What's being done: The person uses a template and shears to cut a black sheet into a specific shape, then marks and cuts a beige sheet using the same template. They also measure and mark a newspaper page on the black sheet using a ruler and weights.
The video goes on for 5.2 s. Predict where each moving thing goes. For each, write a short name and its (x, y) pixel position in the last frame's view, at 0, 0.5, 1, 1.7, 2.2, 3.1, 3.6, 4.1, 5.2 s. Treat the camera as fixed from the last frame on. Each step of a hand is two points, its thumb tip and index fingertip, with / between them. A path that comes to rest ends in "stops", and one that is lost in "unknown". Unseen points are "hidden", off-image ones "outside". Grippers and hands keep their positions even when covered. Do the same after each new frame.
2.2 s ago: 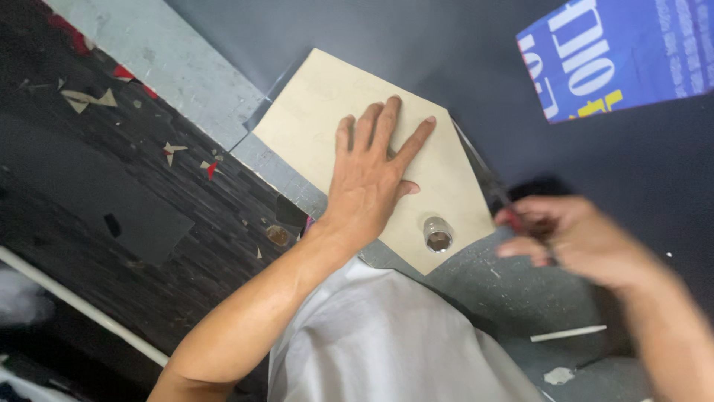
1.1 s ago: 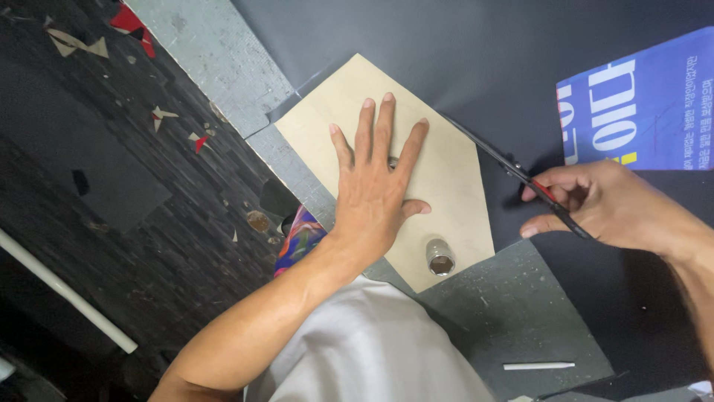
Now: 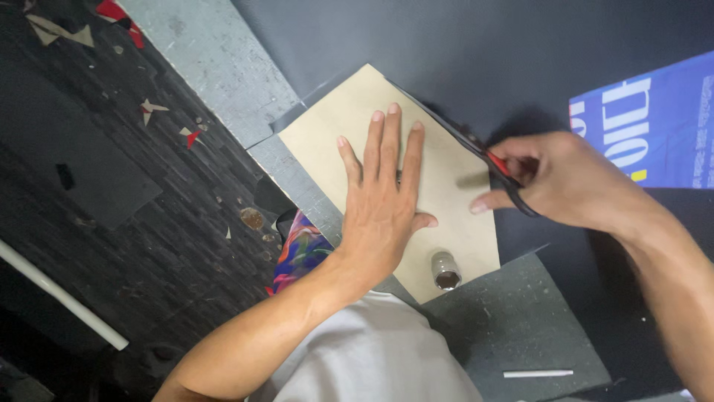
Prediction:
red and black handled shears: (474, 148) (460, 133) (468, 152) (329, 306) (336, 295) (446, 313) (500, 381) outside outside
beige pentagonal piece with black back: (402, 181) (402, 181) (402, 181) (402, 181) (402, 181) (405, 180) (408, 174) (339, 260) (475, 216)
large metal socket: (399, 178) (399, 178) (399, 178) (399, 178) (399, 178) (505, 244) (573, 313) (600, 358) (600, 358)
small metal socket: (445, 270) (445, 270) (445, 270) (445, 270) (445, 270) (451, 287) (508, 343) (561, 398) (561, 398)
white marking pen: (538, 373) (538, 373) (538, 373) (538, 373) (538, 373) (538, 373) (538, 373) (538, 373) (520, 372)
left hand: (435, 230)/(416, 127) (435, 229)/(413, 125) (424, 225)/(401, 134) (269, 127)/(258, 128) (225, 141)/(217, 141) (337, 238)/(378, 217) (321, 186)/(368, 186) (332, 368)/(365, 311) (440, 293)/(457, 293)
right hand: (477, 211)/(492, 181) (456, 201)/(475, 172) (466, 203)/(482, 171) (392, 280)/(403, 263) (370, 265)/(388, 247) (389, 271)/(403, 266) (440, 330)/(444, 324) (464, 365)/(506, 374) (516, 391)/(539, 386)

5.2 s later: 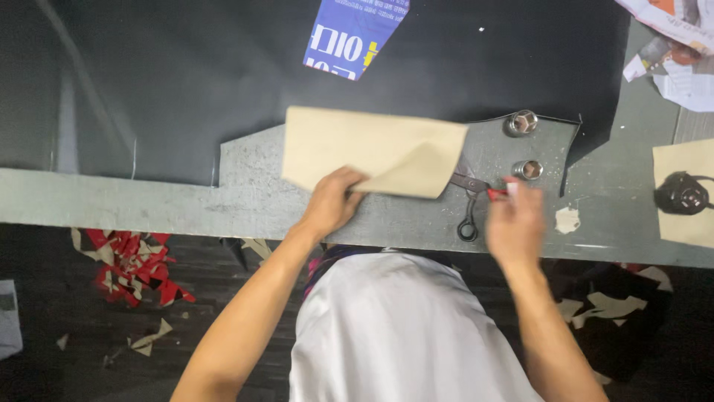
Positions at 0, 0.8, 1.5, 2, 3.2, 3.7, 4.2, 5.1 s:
beige pentagonal piece with black back: (374, 151) (276, 136) (278, 128) (281, 130) (343, 179) (368, 177) (399, 175) hidden
black pentagonal cut piece: hidden (368, 179) (368, 179) (368, 179) (368, 179) (388, 217) (386, 163) hidden
white marking pen: (512, 192) (472, 209) (367, 221) (371, 217) (476, 198) (455, 189) (415, 207) (479, 361)
left hand: (366, 193)/(372, 182) (256, 173)/(230, 163) (321, 216)/(307, 179) (321, 217)/(307, 180) (337, 244)/(351, 242) (297, 189)/(272, 164) (380, 229)/(385, 194) (354, 100)/(351, 64)
right hand: (506, 199)/(516, 180) (471, 208)/(472, 186) (342, 214)/(342, 207) (347, 214)/(346, 205) (459, 183)/(461, 174) (428, 179)/(444, 174) (388, 198)/(397, 188) (495, 361)/(494, 348)

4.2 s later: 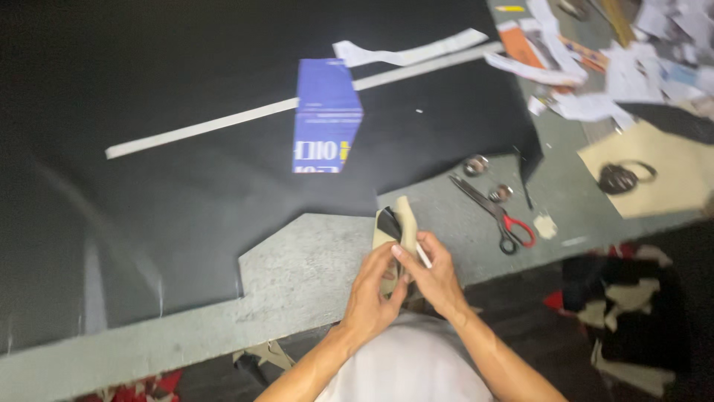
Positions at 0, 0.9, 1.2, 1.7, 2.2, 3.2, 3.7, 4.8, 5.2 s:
white marking pen: (423, 256) (540, 385) (536, 372) (526, 223) (603, 98) hidden hidden outside outside
blue printed paper template: (327, 115) (327, 115) (330, 123) (364, 142) (558, 105) (695, 9) (695, 14) (683, 34) (683, 34)
large newspaper template with light blue band: (669, 84) (669, 84) (669, 84) (669, 84) (669, 84) (669, 84) (669, 84) outside outside
left hand: (405, 282)/(399, 251) (344, 188)/(334, 163) (348, 182)/(338, 162) (398, 187)/(395, 184) (613, 132)/(609, 109) outside (701, 1)/outside (609, 115)/(602, 105) (618, 149)/(607, 136)
right hand: (400, 255)/(404, 244) (553, 378)/(546, 365) (535, 370)/(542, 356) (507, 221)/(500, 216) (583, 103)/(574, 106) outside outside outside outside

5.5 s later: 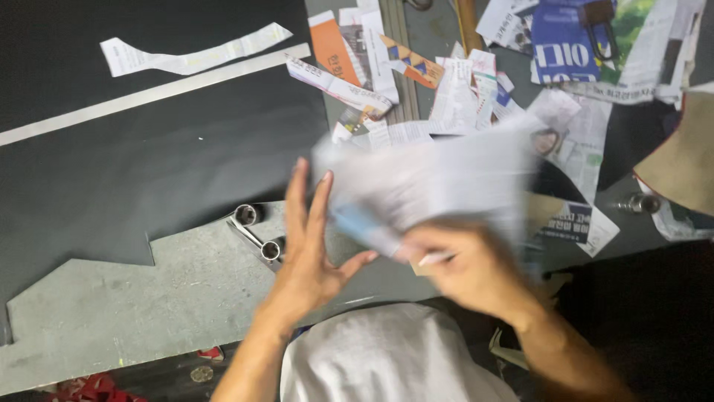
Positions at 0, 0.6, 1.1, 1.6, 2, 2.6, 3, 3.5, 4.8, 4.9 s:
large metal socket: (248, 214) (248, 214) (248, 214) (248, 214) (248, 214) (248, 214) (248, 214) (248, 214) (370, 198) (360, 200)
small metal socket: (271, 250) (271, 250) (271, 250) (271, 250) (271, 250) (271, 250) (271, 250) (271, 250) (352, 230) (358, 228)
white marking pen: (435, 258) (521, 187) (401, 172) (293, 204) (323, 160) (346, 72) (372, 57) (343, 151) (358, 213) (354, 217)
large newspaper template with light blue band: (435, 190) (323, 182) (210, 158) (218, 157) (218, 157) (218, 157) (218, 157) (223, 134) (223, 118) (227, 117)
long white ruler: (139, 98) (139, 98) (139, 98) (81, 118) (53, 82) outside stops
curved white paper strip: (195, 63) (195, 63) (195, 63) (195, 63) (195, 63) (169, 30) outside (102, 9) hidden hidden
narrow newspaper strip with bold lettering: (338, 87) (338, 87) (338, 87) (338, 87) (338, 87) (346, 26) (369, 37) (398, 50) stops
orange newspaper piece: (331, 48) (331, 48) (331, 48) (331, 48) (331, 48) (331, 48) (354, 32) (360, 41) stops
left hand: (372, 255)/(329, 176) (256, 223)/(230, 200) (152, 185)/(120, 174) (93, 125)/(62, 99) (84, 79)/(57, 62) (180, 78)/(179, 50) (168, 33)/(156, 3) (202, 163)/(193, 127) (178, 190)/(164, 166) (192, 182)/(184, 156)
right hand: (421, 261)/(411, 248) (490, 181)/(487, 176) (376, 172)/(374, 166) (277, 202)/(282, 192) (311, 153)/(316, 146) (345, 76)/(340, 47) (367, 60)/(378, 27) (338, 152)/(339, 133) (340, 215)/(357, 188) (336, 217)/(358, 192)

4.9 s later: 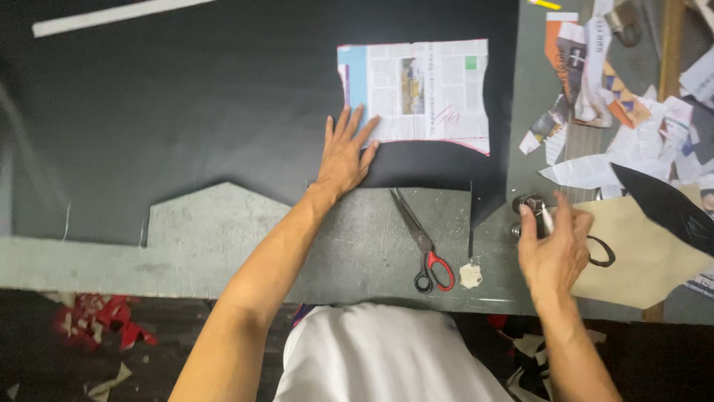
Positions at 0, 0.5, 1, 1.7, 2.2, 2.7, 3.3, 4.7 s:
red and black handled shears: (424, 242) (429, 245) (481, 264) stops
white marking pen: (547, 219) (433, 259) (497, 278) (534, 143) (524, 141) stops
large newspaper template with light blue band: (415, 94) (436, 106) (430, 110) stops
left hand: (375, 144)/(377, 118) (388, 156)/(399, 138) (455, 148)/(447, 118) (468, 160)/(445, 117) (467, 161)/(439, 117) stops
right hand: (524, 214)/(558, 197) (420, 255)/(433, 237) (489, 277)/(493, 263) (511, 150)/(525, 154) (495, 157)/(522, 156) stops

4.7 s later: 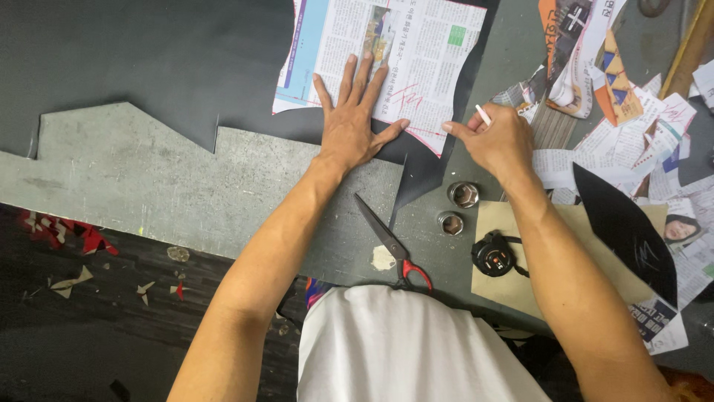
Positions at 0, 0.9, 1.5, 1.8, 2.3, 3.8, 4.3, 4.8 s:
large metal socket: (463, 194) (463, 194) (467, 149) (406, 25) (391, 14) stops
small metal socket: (451, 223) (451, 223) (459, 171) hidden hidden (419, 66) stops
white marking pen: (483, 115) (483, 194) (468, 169) (405, 40) (410, 45) (411, 315) (444, 312) (374, 373)
left hand: (408, 128)/(382, 68) (408, 126)/(382, 66) (410, 126)/(382, 66) (410, 126)/(382, 65) (406, 127)/(370, 63) outside outside outside
right hand: (445, 130)/(474, 132) (448, 198)/(483, 162) (450, 161)/(465, 133) (392, 43)/(401, 8) (392, 54)/outside (400, 306)/(415, 297) (427, 309)/(440, 295) (363, 299)/(390, 280)

